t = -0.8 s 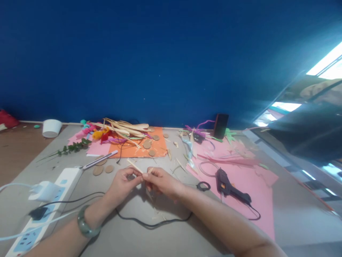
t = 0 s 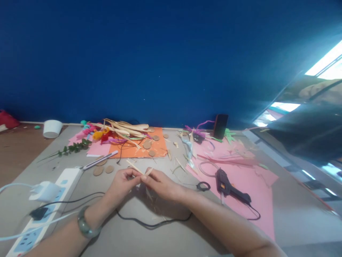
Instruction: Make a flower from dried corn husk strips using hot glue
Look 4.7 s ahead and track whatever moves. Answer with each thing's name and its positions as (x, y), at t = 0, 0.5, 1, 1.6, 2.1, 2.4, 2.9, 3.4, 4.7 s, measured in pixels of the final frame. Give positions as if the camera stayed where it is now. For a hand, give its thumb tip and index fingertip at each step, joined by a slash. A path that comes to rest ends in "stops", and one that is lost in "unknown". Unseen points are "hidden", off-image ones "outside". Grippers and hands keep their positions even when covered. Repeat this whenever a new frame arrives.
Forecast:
long corn husk strip: (147, 178) (149, 176) (151, 174) (147, 178) (148, 178) (154, 170) (150, 174) (151, 172) (158, 168)
short corn husk piece: (141, 178) (146, 178) (144, 175) (144, 178) (144, 178) (146, 174) (144, 177) (129, 164) hidden
left hand: (144, 176)/(142, 179) (145, 177)/(143, 180) (141, 174)/(138, 178) (144, 177)/(141, 179) (145, 178)/(143, 180) (142, 175)/(139, 179) (144, 177)/(140, 180) (129, 166)/(128, 168) (141, 177)/(140, 180)
right hand: (141, 177)/(148, 184) (143, 172)/(151, 188) (148, 168)/(150, 173) (142, 174)/(150, 178) (143, 174)/(151, 178) (150, 163)/(159, 169) (144, 171)/(150, 178) (147, 177)/(148, 178) (149, 170)/(152, 174)

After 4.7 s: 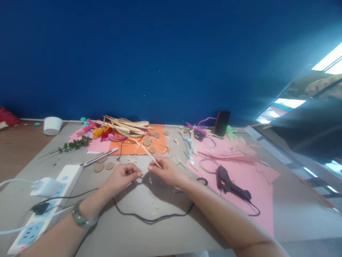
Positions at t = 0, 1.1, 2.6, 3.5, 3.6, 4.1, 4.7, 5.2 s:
long corn husk strip: (158, 165) (148, 173) (149, 176) (150, 178) (150, 177) (150, 175) (159, 165) (152, 175)
right hand: (149, 166)/(152, 170) (145, 172)/(145, 175) (142, 169)/(149, 179) (141, 170)/(147, 178) (142, 169)/(148, 177) (143, 166)/(149, 174) (154, 153)/(155, 167) (145, 164)/(151, 179)

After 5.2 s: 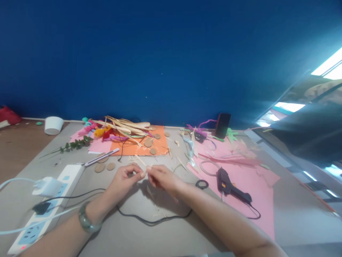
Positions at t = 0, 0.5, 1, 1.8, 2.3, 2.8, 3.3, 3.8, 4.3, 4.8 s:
long corn husk strip: (153, 176) (151, 178) (157, 173) (154, 166) (143, 168) (151, 170) (160, 166) (161, 170) (165, 165) (151, 176)
short corn husk piece: (146, 172) (144, 174) (145, 171) (127, 158) hidden hidden hidden hidden hidden hidden
short corn husk piece: hidden hidden hidden hidden hidden (132, 168) (146, 172) (145, 174) (148, 169) (145, 172)
left hand: (145, 174)/(143, 177) (145, 173)/(144, 177) (144, 171)/(141, 175) (127, 156)/(128, 160) (125, 162)/(125, 164) (136, 166)/(136, 171) (142, 173)/(141, 176) stops
right hand: (147, 165)/(152, 180) (143, 171)/(151, 185) (149, 162)/(154, 175) (145, 170)/(147, 172) (142, 171)/(141, 173) (148, 173)/(147, 176) (151, 166)/(153, 166) (147, 170)/(149, 171) (154, 160)/(156, 165) (146, 174)/(148, 177)

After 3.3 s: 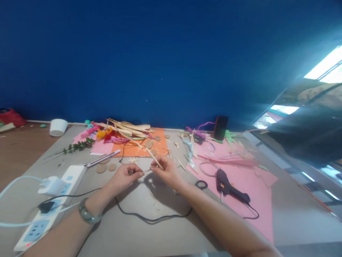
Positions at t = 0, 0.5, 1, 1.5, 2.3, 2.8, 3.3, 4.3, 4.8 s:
long corn husk strip: (160, 166) (161, 170) (164, 165) (151, 176) (156, 173) (155, 173) (154, 179) (154, 181) (164, 173)
right hand: (151, 166)/(153, 166) (147, 170)/(150, 171) (154, 160)/(156, 166) (146, 174)/(148, 177) (151, 164)/(159, 173) (148, 167)/(154, 170) (146, 170)/(151, 178) (145, 172)/(150, 186) (157, 155)/(157, 169)

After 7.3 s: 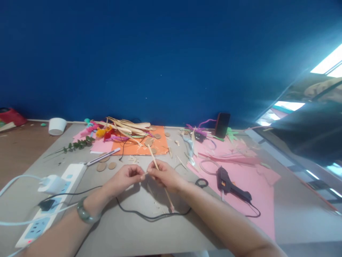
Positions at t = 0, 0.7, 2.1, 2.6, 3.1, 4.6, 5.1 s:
long corn husk strip: (159, 173) (150, 175) (160, 169) (153, 178) (157, 171) (154, 178) (161, 168)
short corn husk piece: (145, 174) (144, 171) (145, 170) (145, 174) (146, 170) (145, 173) (133, 162)
left hand: (146, 177)/(143, 177) (142, 169)/(140, 172) (142, 167)/(140, 171) (146, 173)/(144, 175) (142, 169)/(140, 172) (144, 172)/(142, 176) (132, 163)/(130, 165)
right hand: (147, 169)/(151, 170) (147, 172)/(147, 177) (152, 161)/(157, 168) (144, 171)/(152, 184) (147, 165)/(153, 173) (145, 166)/(154, 182) (153, 158)/(161, 174)

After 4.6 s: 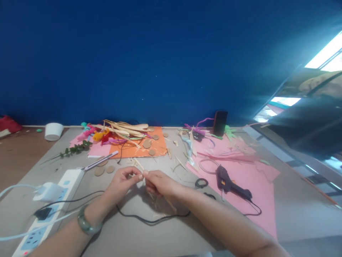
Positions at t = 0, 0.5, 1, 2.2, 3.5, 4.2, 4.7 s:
long corn husk strip: (152, 181) (159, 170) (157, 172) (159, 170) (159, 171) (159, 171) (152, 175)
short corn husk piece: (144, 176) (132, 165) (132, 165) hidden hidden hidden hidden
left hand: (143, 176)/(141, 179) (130, 166)/(129, 169) (127, 170)/(132, 168) (145, 179)/(142, 180) (141, 174)/(142, 176) (142, 175)/(140, 179) (142, 174)/(140, 178)
right hand: (143, 169)/(153, 185) (151, 161)/(160, 176) (148, 166)/(158, 181) (147, 170)/(151, 173) (146, 171)/(150, 175) (146, 171)/(149, 173) (149, 172)/(149, 176)

